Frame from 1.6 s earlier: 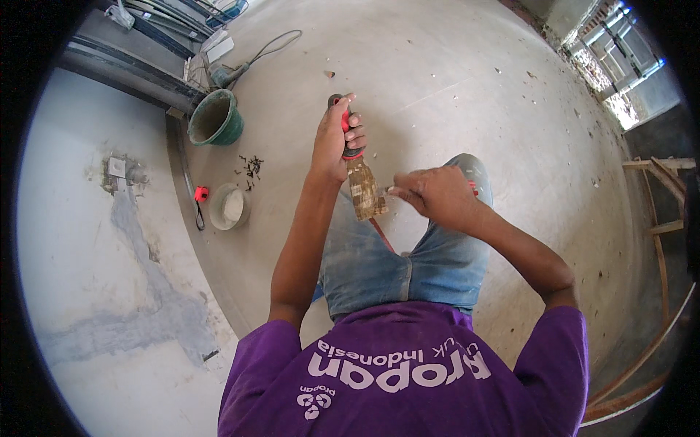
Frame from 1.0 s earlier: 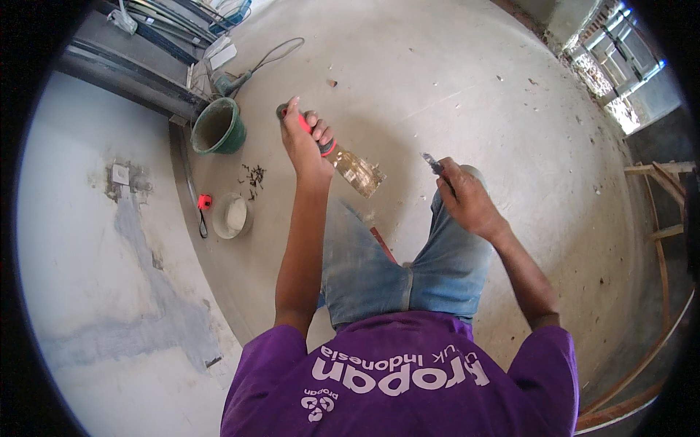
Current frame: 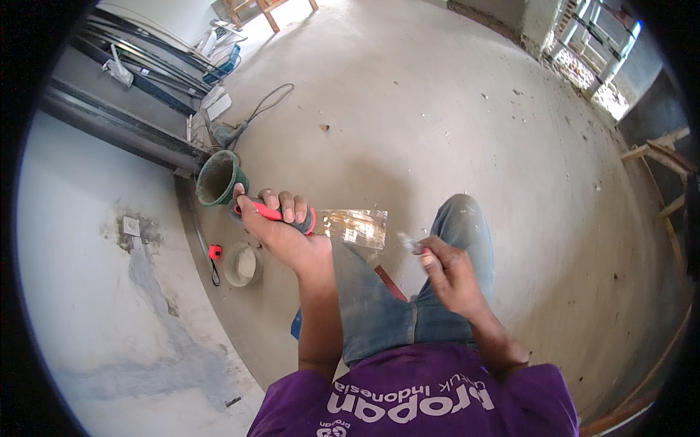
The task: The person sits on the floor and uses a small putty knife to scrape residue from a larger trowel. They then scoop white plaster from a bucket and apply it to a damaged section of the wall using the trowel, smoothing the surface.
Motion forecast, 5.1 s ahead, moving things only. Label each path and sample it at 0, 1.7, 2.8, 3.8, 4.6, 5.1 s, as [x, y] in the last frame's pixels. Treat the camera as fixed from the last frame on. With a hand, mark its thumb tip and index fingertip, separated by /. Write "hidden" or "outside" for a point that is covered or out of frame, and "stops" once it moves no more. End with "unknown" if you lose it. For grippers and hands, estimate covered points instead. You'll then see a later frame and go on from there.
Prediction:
metal putty knife with red and black handle: [313, 222] [326, 242] [341, 247] [373, 268] [369, 282] [372, 285]
red utility knife: [420, 250] [388, 235] [413, 245] [400, 250] [410, 260] [411, 263]
left hand: [241, 197]/[244, 183] [270, 225]/[267, 214] [292, 233]/[287, 223] [380, 274]/[382, 273] [375, 284]/[378, 268] [378, 291]/[380, 270]
right hand: [422, 253]/[420, 254] [383, 246]/[393, 236] [393, 238]/[398, 244] [400, 244]/[405, 248] [396, 264]/[406, 227] [393, 261]/[410, 215]

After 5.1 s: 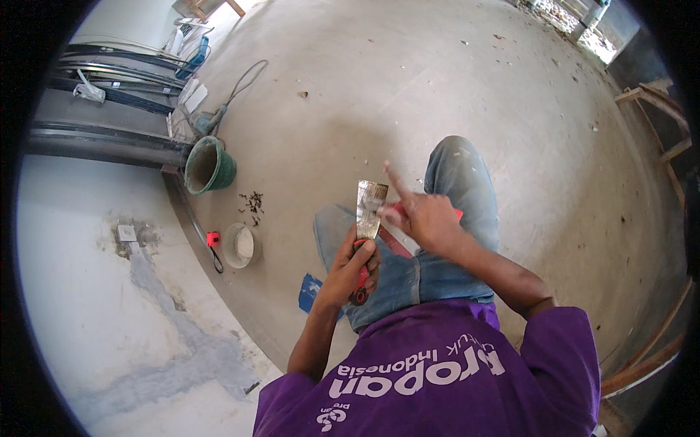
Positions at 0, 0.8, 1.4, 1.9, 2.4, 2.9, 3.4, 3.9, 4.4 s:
metal putty knife with red and black handle: [365, 238] [369, 237] [369, 235] [359, 233] [364, 236] [366, 237] [362, 238] [353, 212] [299, 211]
red utility knife: [405, 210] [405, 205] [410, 191] [431, 172] [405, 193] [403, 202] [409, 193] [428, 190] [403, 219]
left hand: [372, 243]/[373, 222] [377, 243]/[378, 221] [377, 240]/[382, 224] [362, 234]/[367, 215] [371, 238]/[375, 221] [373, 239]/[376, 223] [370, 240]/[373, 223] [303, 227]/[333, 210] [273, 203]/[293, 187]
right hand: [385, 211]/[396, 159] [385, 208]/[396, 155] [389, 195]/[402, 145] [423, 172]/[423, 163] [389, 205]/[404, 203] [393, 195]/[409, 195] [398, 194]/[413, 194] [402, 188]/[408, 198] [395, 218]/[395, 228]

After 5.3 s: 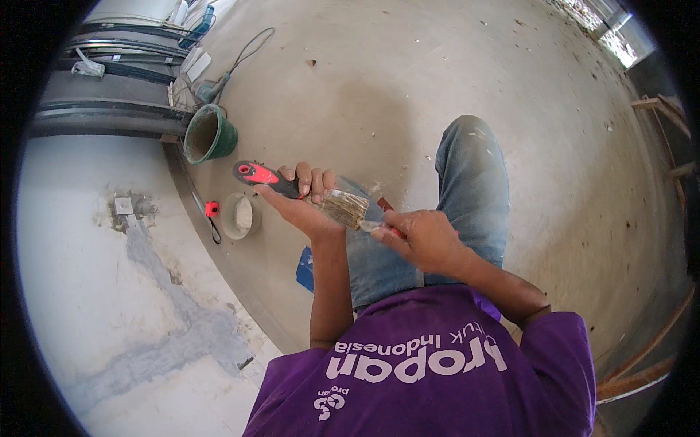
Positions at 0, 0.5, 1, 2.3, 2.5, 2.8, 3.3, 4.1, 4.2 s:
metal putty knife with red and black handle: [303, 192] [302, 196] [303, 196] [311, 194] [310, 192] [312, 187] stops
red utility knife: [396, 232] [395, 225] [413, 187] [398, 224] [401, 205] [407, 212] [406, 199] [404, 175] [406, 186]
right hand: [380, 229]/[392, 227] [383, 225]/[398, 225] [398, 194]/[410, 207] [385, 217]/[400, 217] [387, 211]/[402, 213] [400, 205]/[415, 209] [396, 202]/[405, 200] [394, 180]/[402, 188] [401, 183]/[404, 191]

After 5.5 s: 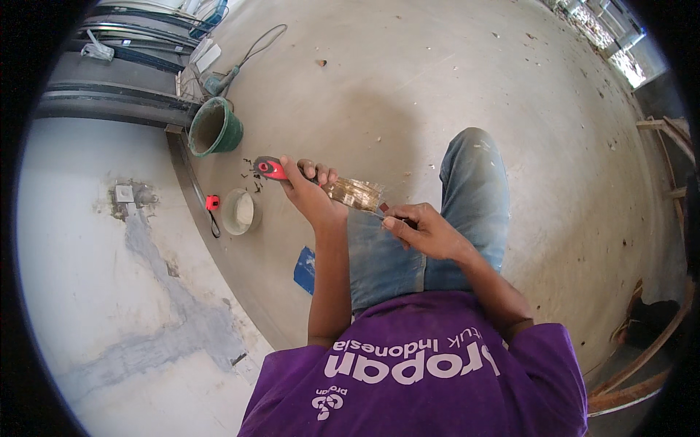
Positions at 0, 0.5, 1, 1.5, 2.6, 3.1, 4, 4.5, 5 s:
metal putty knife with red and black handle: [320, 184] [321, 186] [324, 187] [325, 190] [261, 222] [265, 269] [316, 301] stops
red utility knife: [405, 222] [426, 205] [405, 222] [437, 197] [509, 169] [533, 127] [430, 142] [423, 141] [423, 141]
red plastic scraper: [385, 209] [385, 209] [385, 209] [385, 209] [385, 209] hidden hidden [380, 229] [378, 232]
left hand: [283, 158]/[294, 164] [284, 158]/[294, 161] [287, 159]/[297, 161] [292, 161]/[301, 166] [237, 213]/[248, 206] [271, 262]/[274, 267] [321, 270]/[299, 272] [322, 272]/[300, 275] [307, 270]/[300, 274]
right hand: [386, 222]/[394, 232] [414, 190]/[410, 212] [400, 215]/[403, 229] [419, 181]/[414, 197] [484, 173]/[491, 157] [509, 119]/[507, 118] [411, 150]/[408, 142] [392, 218]/[371, 223] [397, 212]/[378, 219]

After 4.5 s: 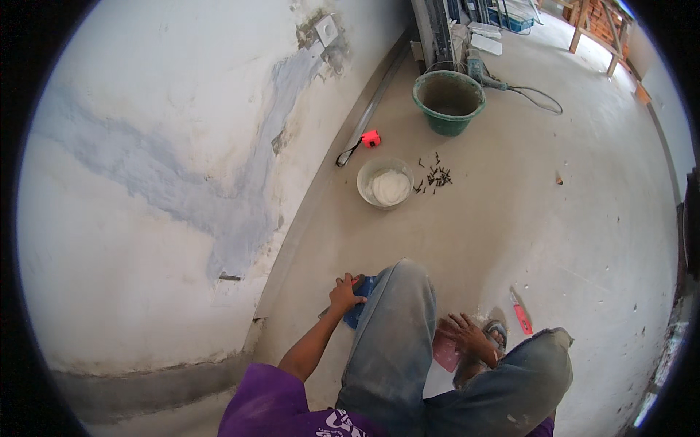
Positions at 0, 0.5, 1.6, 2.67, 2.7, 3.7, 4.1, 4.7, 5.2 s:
metal putty knife with red and black handle: [328, 310] [330, 310] [346, 305] [262, 312] [261, 308] [374, 279] [400, 264] [413, 257] [386, 272]
blue plastic scraper: [361, 299] [358, 281] [367, 302] [304, 253] [306, 248] [416, 209] [499, 206] [494, 198] [505, 188]
red plastic scraper: [445, 350] [444, 351] [480, 226] [547, 191] [547, 188] [458, 229] [512, 222] stops
left hand: [366, 300]/[350, 278] [359, 284]/[351, 278] [376, 291]/[358, 274] [251, 280]/[252, 283] [248, 275]/[251, 280] [387, 244]/[384, 246] [405, 232]/[406, 245] [417, 217]/[415, 228] [395, 235]/[394, 244]
right hand: [455, 342]/[442, 328] [463, 345]/[449, 332] [507, 237]/[505, 230] [561, 209]/[557, 196] [560, 206]/[555, 192] [483, 236]/[480, 230] [520, 242]/[518, 236] [510, 232]/[510, 231] [515, 231]/[516, 231]

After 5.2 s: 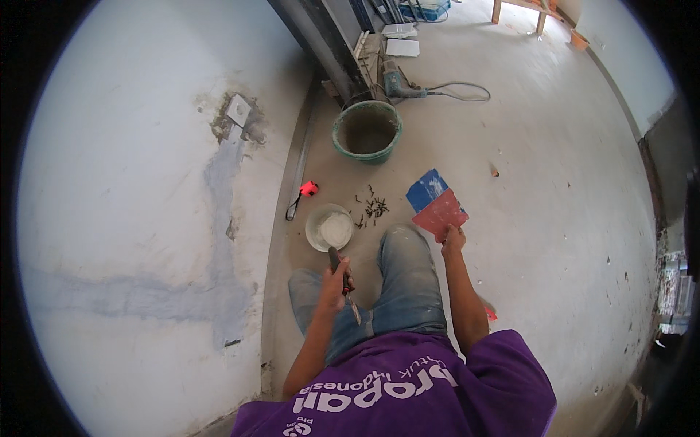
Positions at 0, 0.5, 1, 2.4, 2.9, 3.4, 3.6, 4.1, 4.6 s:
metal putty knife with red and black handle: [346, 285] [325, 303] [331, 296] [348, 245] [363, 239] [371, 272] [370, 275] [370, 277] [347, 292]
blue plastic scraper: [428, 192] [339, 249] [298, 227] [276, 242] [269, 255] [263, 250] stops
red plastic scraper: [441, 215] [380, 237] [323, 238] [298, 254] [312, 240] [323, 223] [322, 223] [323, 223] [307, 232]
left hand: [344, 258]/[346, 264] [328, 252]/[332, 250] [309, 255]/[308, 250] [270, 271]/[274, 260] [273, 277]/[284, 264] [254, 281]/[268, 269] [252, 283]/[265, 270] [251, 283]/[265, 271] [262, 278]/[273, 267]
right hand: [449, 223]/[450, 222] [403, 225]/[395, 222] [351, 255]/[353, 257] [327, 249]/[337, 253] [341, 240]/[348, 243] [360, 253]/[344, 246] [362, 259]/[342, 251] [362, 261]/[342, 255] [338, 272]/[319, 271]

